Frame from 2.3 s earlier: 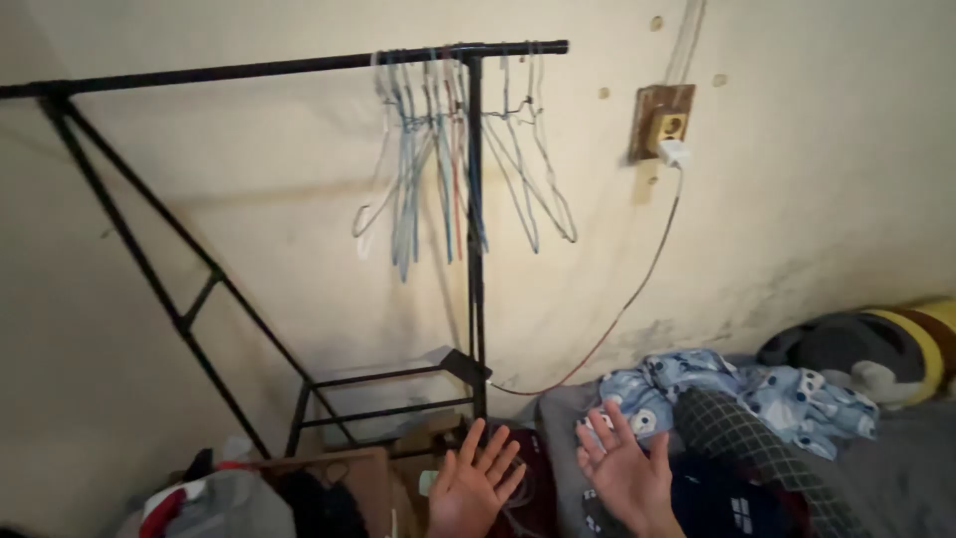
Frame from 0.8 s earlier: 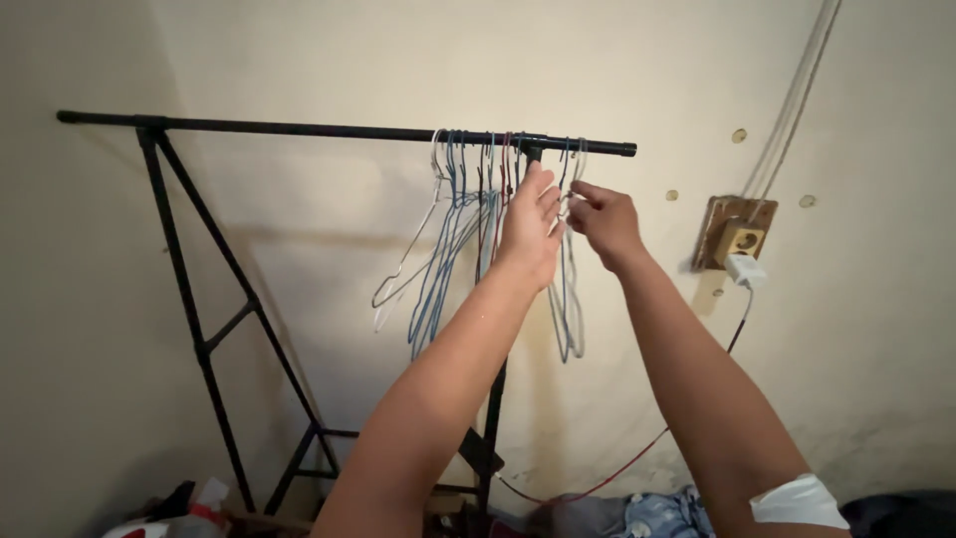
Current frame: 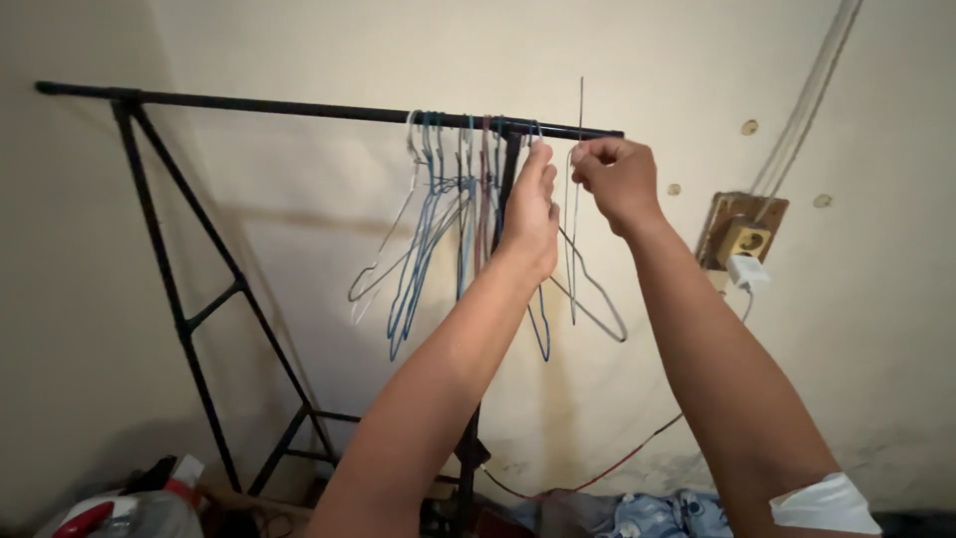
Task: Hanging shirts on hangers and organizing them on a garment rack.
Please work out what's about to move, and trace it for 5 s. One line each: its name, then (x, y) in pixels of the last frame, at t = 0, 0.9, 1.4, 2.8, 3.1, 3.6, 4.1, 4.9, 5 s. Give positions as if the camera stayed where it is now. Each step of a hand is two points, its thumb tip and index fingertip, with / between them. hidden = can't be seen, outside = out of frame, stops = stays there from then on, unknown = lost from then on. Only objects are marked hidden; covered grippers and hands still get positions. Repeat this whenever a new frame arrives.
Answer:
thin silver wire hanger: (575, 224) (658, 272) (723, 444) outside outside outside outside outside outside
left hand: (535, 150)/(546, 146) (639, 202)/(624, 188) (703, 480)/(755, 409) outside outside outside outside outside outside
right hand: (576, 152)/(574, 157) (684, 201)/(684, 205) (792, 426)/(789, 424) outside outside outside outside outside outside

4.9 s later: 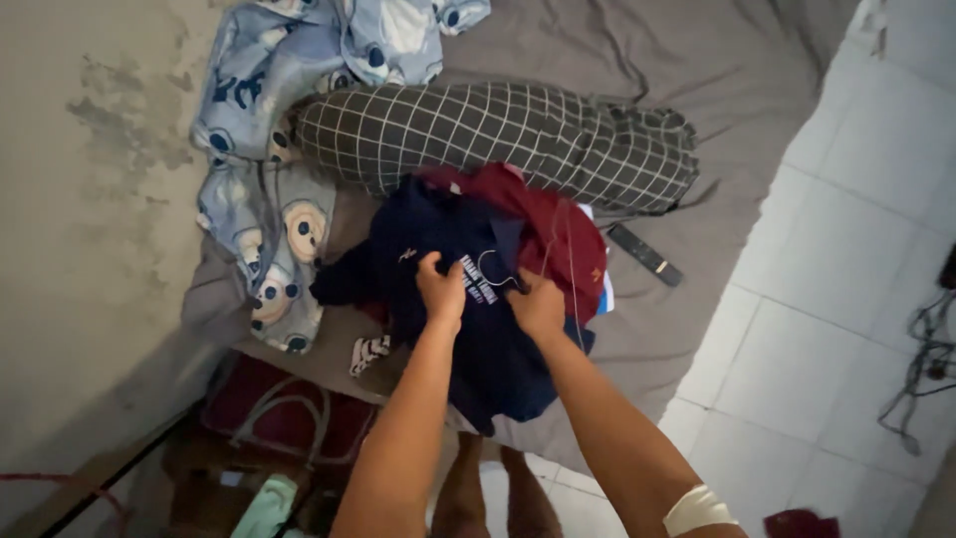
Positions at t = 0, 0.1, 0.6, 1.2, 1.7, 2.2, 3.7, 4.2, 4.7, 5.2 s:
thin silver wire hanger: (556, 276) (557, 277) (561, 302) (601, 302) (650, 358) outside hidden outside outside outside
navy polo shirt: (463, 299) (460, 299) (459, 296) (508, 328) (559, 464) (692, 526) outside outside outside outside
left hand: (458, 263)/(437, 254) (455, 263)/(443, 255) (450, 283)/(432, 259) (477, 324)/(486, 316) (518, 355)/(516, 335) (621, 412)/(620, 369) outside outside outside outside
right hand: (511, 290)/(522, 268) (507, 299)/(509, 287) (532, 346)/(525, 334) (578, 301)/(563, 289) (633, 463)/(606, 444) (856, 537)/(841, 523) unknown

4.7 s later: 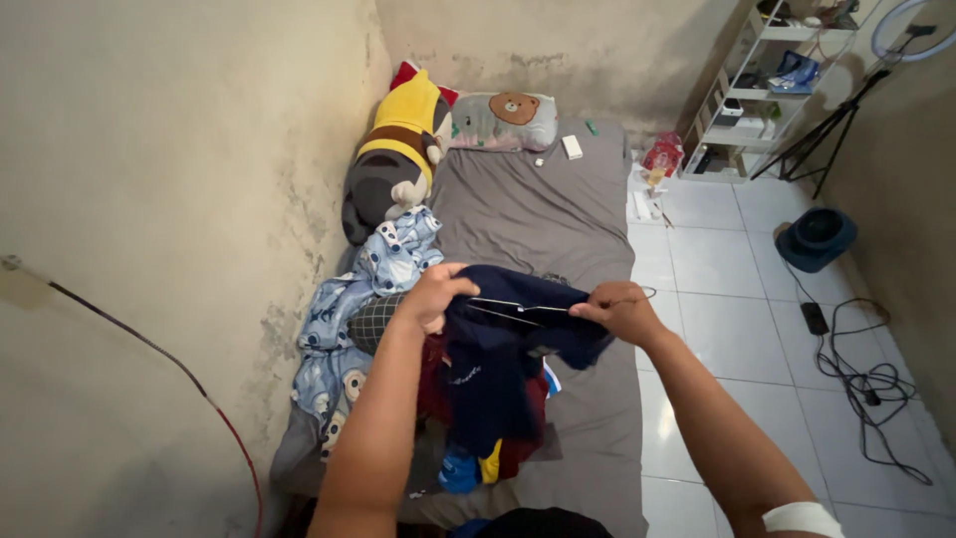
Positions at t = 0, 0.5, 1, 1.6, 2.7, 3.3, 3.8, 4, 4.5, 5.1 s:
thin silver wire hanger: (530, 311) (534, 319) (542, 303) (542, 308) (513, 282) (504, 286) (498, 269) (487, 273) (423, 283) (321, 341)
navy polo shirt: (508, 347) (527, 346) (531, 348) (533, 349) (509, 342) (509, 330) (504, 331) (492, 330) (439, 345) (362, 380)
left hand: (476, 289)/(486, 277) (477, 284)/(482, 275) (502, 296)/(504, 282) (484, 306)/(473, 300) (461, 292)/(447, 288) (457, 307)/(435, 316) (471, 286)/(464, 265) (424, 300)/(421, 283) (361, 318)/(351, 310) (232, 409)/(215, 400)
right hand: (574, 312)/(593, 311) (551, 318)/(577, 311) (543, 285)/(570, 284) (530, 279)/(556, 282) (529, 278)/(546, 268) (549, 274)/(545, 260) (542, 259)/(543, 244) (535, 257)/(535, 244) (477, 268)/(472, 247) (413, 296)/(393, 289)

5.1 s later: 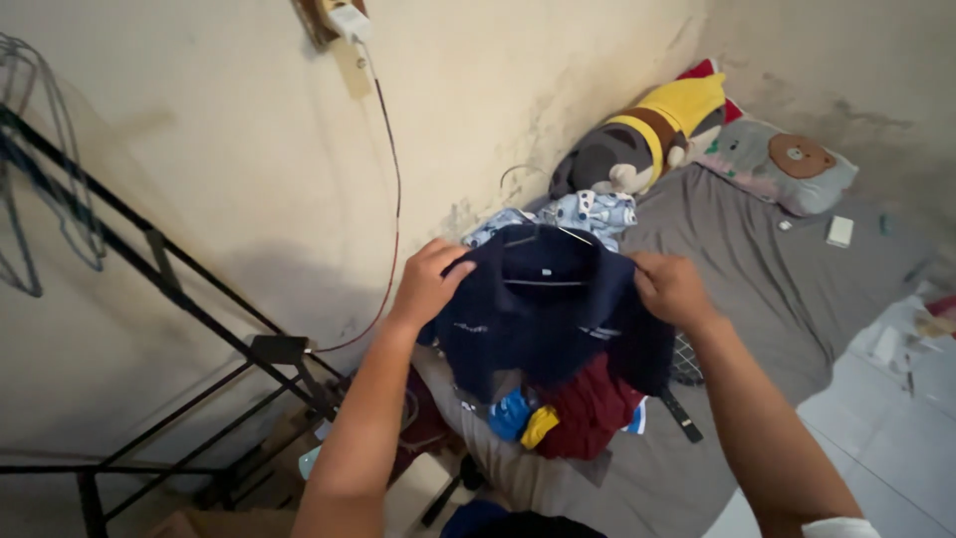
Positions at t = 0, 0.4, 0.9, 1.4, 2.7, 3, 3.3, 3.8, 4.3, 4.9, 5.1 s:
thin silver wire hanger: (542, 263) (488, 286) (334, 334) (76, 389) outside outside outside outside stops
navy polo shirt: (541, 317) (503, 338) (372, 392) (152, 461) outside outside outside outside stops
left hand: (471, 264)/(465, 251) (370, 290)/(367, 291) (152, 394)/(142, 385) outside outside outside outside outside outside outside outside
right hand: (636, 275)/(622, 259) (568, 298)/(554, 300) (405, 338)/(365, 335) (103, 447)/(30, 442) outside outside outside outside outside outside outside

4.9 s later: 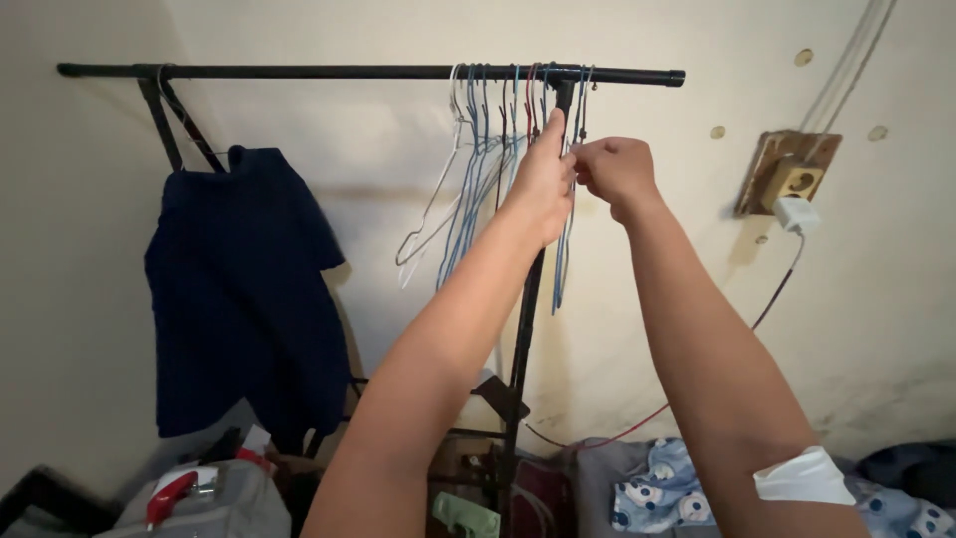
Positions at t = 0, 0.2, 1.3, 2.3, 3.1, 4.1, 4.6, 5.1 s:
gray wire hanger with dark hook: (574, 209) (588, 210) (776, 364) outside outside outside outside outside
left hand: (555, 114)/(560, 142) (575, 114)/(601, 136) (721, 385)/(763, 312) (691, 514)/(696, 486) outside outside outside outside
right hand: (577, 150)/(575, 159) (589, 143)/(582, 153) (838, 353)/(830, 348) outside outside outside outside outside

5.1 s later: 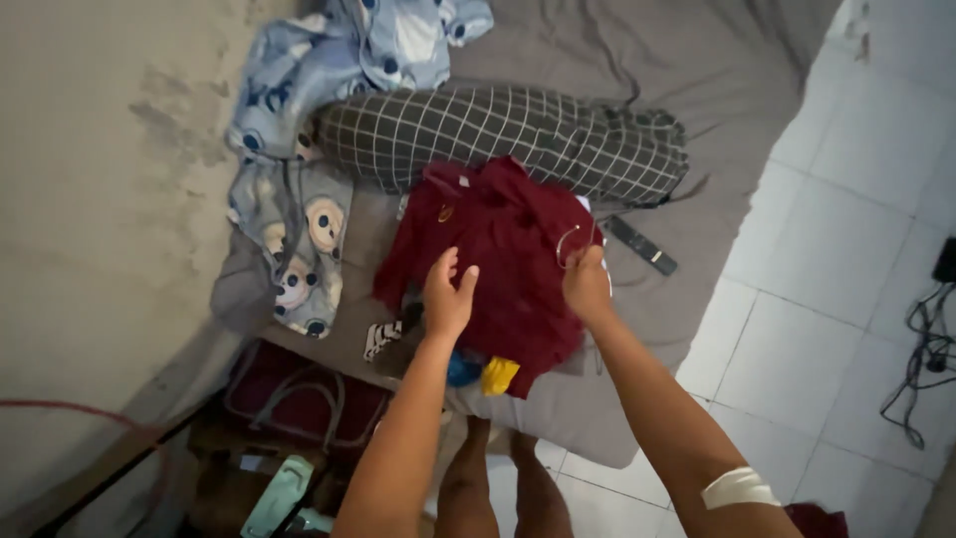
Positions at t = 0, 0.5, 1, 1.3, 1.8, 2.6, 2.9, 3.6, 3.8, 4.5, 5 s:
gray wire hanger with dark hook: (586, 276) (581, 248) (561, 272) (553, 311) (574, 321) (565, 302) (574, 328) (802, 404) (933, 452) outside hidden
maroon polo shirt: (500, 269) (498, 269) (504, 312) (502, 311) (501, 321) (504, 316) (509, 327) (540, 387) (540, 386) (559, 378) (526, 392)
left hand: (474, 268)/(454, 248) (503, 302)/(500, 293) (520, 406)/(522, 399) (474, 274)/(462, 287) (479, 294)/(483, 283) (469, 290)/(481, 290) (471, 318)/(484, 309) (435, 384)/(437, 336) (415, 329)/(434, 287) (525, 259)/(578, 238) (620, 338)/(615, 264)
right hand: (571, 256)/(585, 254) (550, 248)/(569, 243) (541, 281)/(556, 272) (555, 329)/(560, 325) (573, 301)/(568, 316) (547, 327)/(555, 324) (551, 316)/(557, 308) (738, 377)/(761, 361) (829, 422)/(877, 386) outside unknown

